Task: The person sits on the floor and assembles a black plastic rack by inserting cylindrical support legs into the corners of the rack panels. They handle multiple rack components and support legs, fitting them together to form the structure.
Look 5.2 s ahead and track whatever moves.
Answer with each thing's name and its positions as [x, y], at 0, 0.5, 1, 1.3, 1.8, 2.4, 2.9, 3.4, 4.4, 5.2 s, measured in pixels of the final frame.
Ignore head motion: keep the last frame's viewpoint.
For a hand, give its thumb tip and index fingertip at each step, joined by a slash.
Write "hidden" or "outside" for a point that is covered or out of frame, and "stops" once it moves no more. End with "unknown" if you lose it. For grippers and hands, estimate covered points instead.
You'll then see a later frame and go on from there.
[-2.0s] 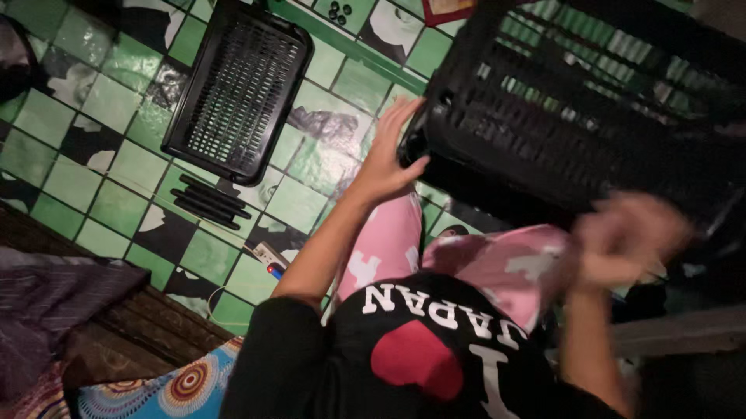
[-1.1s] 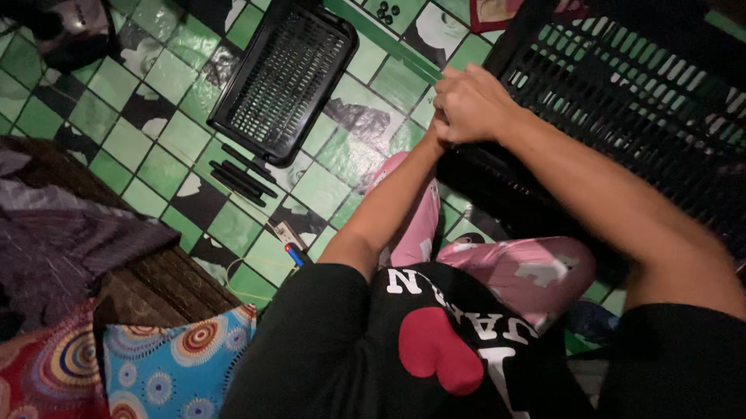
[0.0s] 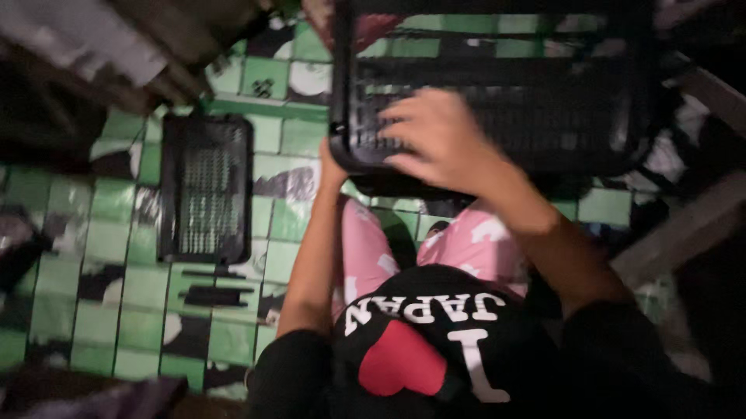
black slotted plastic tray: [490, 76] [476, 73] [472, 70] [467, 66] [474, 64] [476, 71] [460, 70] [469, 89] [524, 91] [515, 88]
left hand: [359, 150]/[343, 134] [515, 219]/[521, 201] [610, 160]/[659, 136] [592, 165]/[631, 150] [598, 167]/[641, 151] [592, 172]/[631, 145] [613, 168]/[617, 162] [632, 180]/[631, 173] [368, 117]/[345, 99] [357, 131]/[332, 104]
right hand: [399, 164]/[395, 138] [592, 142]/[630, 115] [584, 119]/[620, 102] [588, 119]/[625, 106] [588, 120]/[619, 111] [597, 115]/[629, 115] [594, 117]/[620, 119] [601, 134]/[617, 122] [697, 146]/[702, 100] [727, 125]/[692, 107]

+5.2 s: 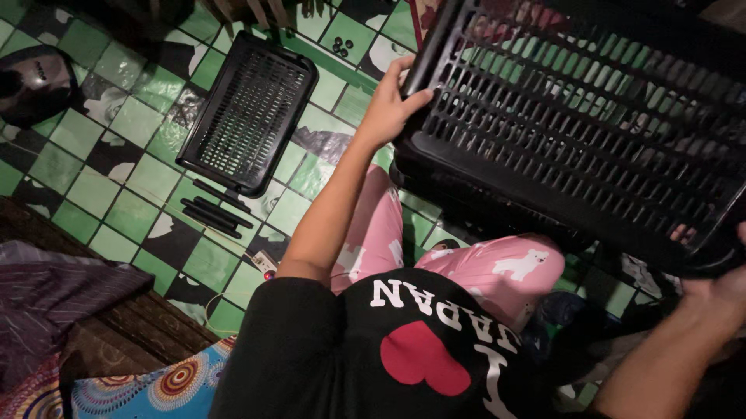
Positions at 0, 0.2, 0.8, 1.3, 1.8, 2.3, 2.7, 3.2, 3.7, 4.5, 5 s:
black slotted plastic tray: [589, 122] [554, 102] [250, 112] [303, 131] [297, 129] [298, 136] [301, 132] [292, 133] [278, 129] [276, 127] [277, 118]
black plastic rack: [495, 207] [495, 207] [495, 207] [495, 207] [495, 207] [495, 207] [412, 98] [420, 102] [420, 102] [425, 97] [426, 97]
left hand: [430, 95]/[418, 60] [375, 111]/[360, 77] [239, 209]/[228, 202] [276, 204]/[265, 200] [272, 191]/[254, 203] [288, 204]/[251, 206] [334, 188]/[326, 164] [318, 187]/[317, 159] [310, 180]/[315, 154] [299, 176]/[300, 163] [293, 175]/[296, 156]
right hand: outside/[725, 211] outside/[742, 186] [509, 170]/[514, 147] [488, 175]/[498, 156] [463, 170]/[474, 149] [410, 174]/[415, 154] [406, 172]/[408, 154] [410, 175]/[412, 157] stops

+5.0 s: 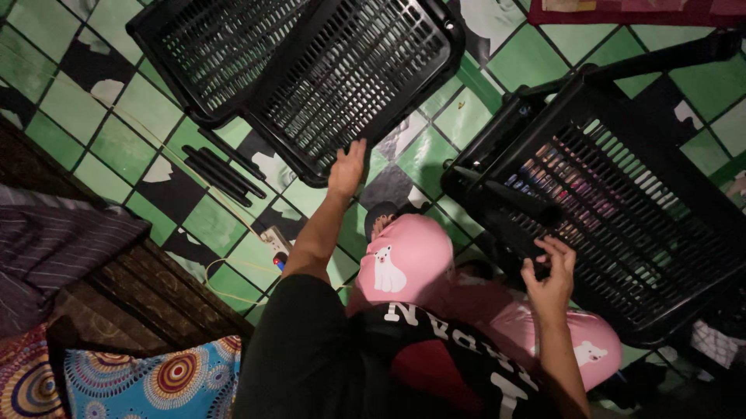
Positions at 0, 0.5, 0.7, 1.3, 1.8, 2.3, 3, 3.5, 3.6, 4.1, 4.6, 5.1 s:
black slotted plastic tray: [350, 79] [348, 112] [343, 103] [357, 92] [341, 84] [330, 76] [354, 80] [359, 103] [355, 101] [360, 85] [366, 63] [366, 63]
black plastic rack: [606, 204] [606, 208] [607, 206] [607, 207] [605, 206] [602, 199] [606, 201] [609, 197] [608, 196] [618, 197] [627, 200] [654, 222]
left hand: [353, 162]/[362, 140] [348, 196]/[357, 173] [347, 186]/[357, 161] [354, 176]/[367, 157] [352, 157]/[361, 138] [342, 154]/[350, 131] [353, 157]/[363, 135] [355, 187]/[366, 167] [355, 183]/[365, 164] [356, 166]/[365, 149] [476, 178]/[488, 125] [514, 182]/[532, 165]
right hand: [526, 262]/[538, 243] [525, 264]/[537, 244] [526, 264]/[538, 245] [520, 262]/[538, 245] [520, 262]/[539, 245] [517, 262]/[537, 245] [518, 255]/[537, 239] [519, 254]/[540, 237] [520, 253]/[540, 237] [525, 254]/[546, 237] [525, 243]/[549, 229] [554, 252]/[560, 244]

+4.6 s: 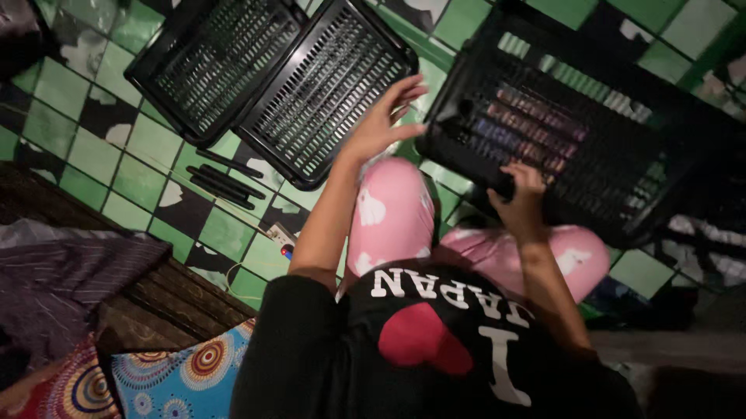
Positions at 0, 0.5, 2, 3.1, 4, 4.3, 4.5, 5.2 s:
black plastic rack: [565, 122] [605, 140] [624, 131] [589, 110] [650, 173] stops
bunch of black support legs: hidden hidden [509, 146] [465, 132] [485, 116] [459, 120] [457, 120] [499, 134]
left hand: [416, 133]/[414, 88] [466, 139]/[473, 119] [508, 205]/[516, 140] [492, 150]/[497, 160] [505, 149]/[507, 133] [478, 135]/[475, 128] [471, 137]/[465, 131] [499, 158]/[491, 133]
right hand: [491, 190]/[505, 168] [529, 197]/[530, 186] [526, 146]/[518, 136] [494, 52]/[491, 77] [501, 145]/[506, 124] [593, 187]/[605, 179] [558, 187]/[554, 185] [526, 189]/[536, 185]

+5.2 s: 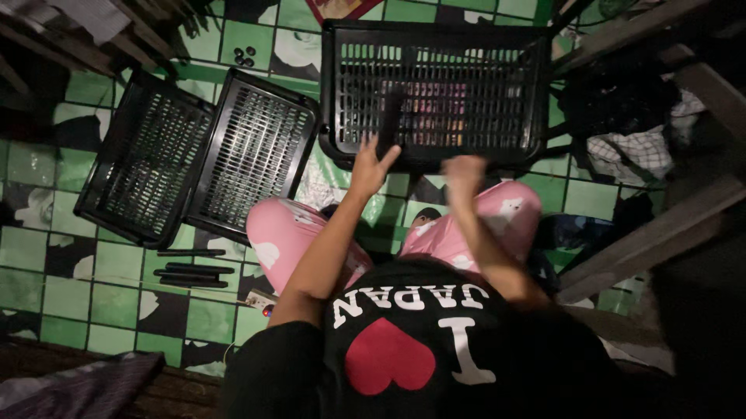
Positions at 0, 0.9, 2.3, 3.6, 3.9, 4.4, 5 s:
bunch of black support legs: [388, 128] [405, 142] [409, 133] [396, 116] [401, 116] [351, 169] [230, 243]
left hand: [397, 147]/[384, 131] [415, 158]/[402, 142] [422, 144]/[411, 131] [410, 124]/[408, 118] [418, 133]/[405, 117] [369, 157]/[363, 140] [247, 228]/[244, 230]
right hand: [444, 164]/[451, 157] [551, 119]/[547, 139] [550, 51]/[595, 43] [430, 121]/[432, 114] [424, 135]/[428, 114] [367, 170]/[370, 127] [346, 216]/[334, 188]

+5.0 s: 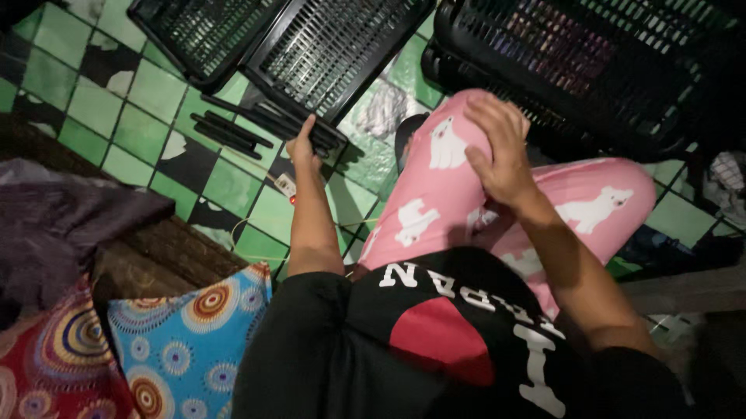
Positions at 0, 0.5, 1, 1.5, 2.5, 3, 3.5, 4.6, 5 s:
black plastic rack: [589, 58] [589, 58] [589, 58] [589, 58] [589, 58] [585, 50] [617, 56] [623, 71] [612, 61]
bunch of black support legs: [291, 126] [306, 107] [300, 96] [295, 107] [288, 111] stops
left hand: [313, 116]/[306, 117] [315, 105]/[312, 107] [310, 94]/[302, 100] [308, 113]/[279, 125] [367, 46]/[324, 16] [455, 22]/outside [486, 69]/[487, 44] [490, 98]/[492, 77] [468, 55]/[472, 53]
right hand: [468, 149]/[470, 110] [456, 137]/[457, 105] [448, 126]/[449, 100] [447, 127]/[448, 104] [504, 81]/[523, 36] [536, 103]/[533, 62] [538, 116]/[549, 63] [485, 93]/[484, 70] [663, 94]/[727, 63]

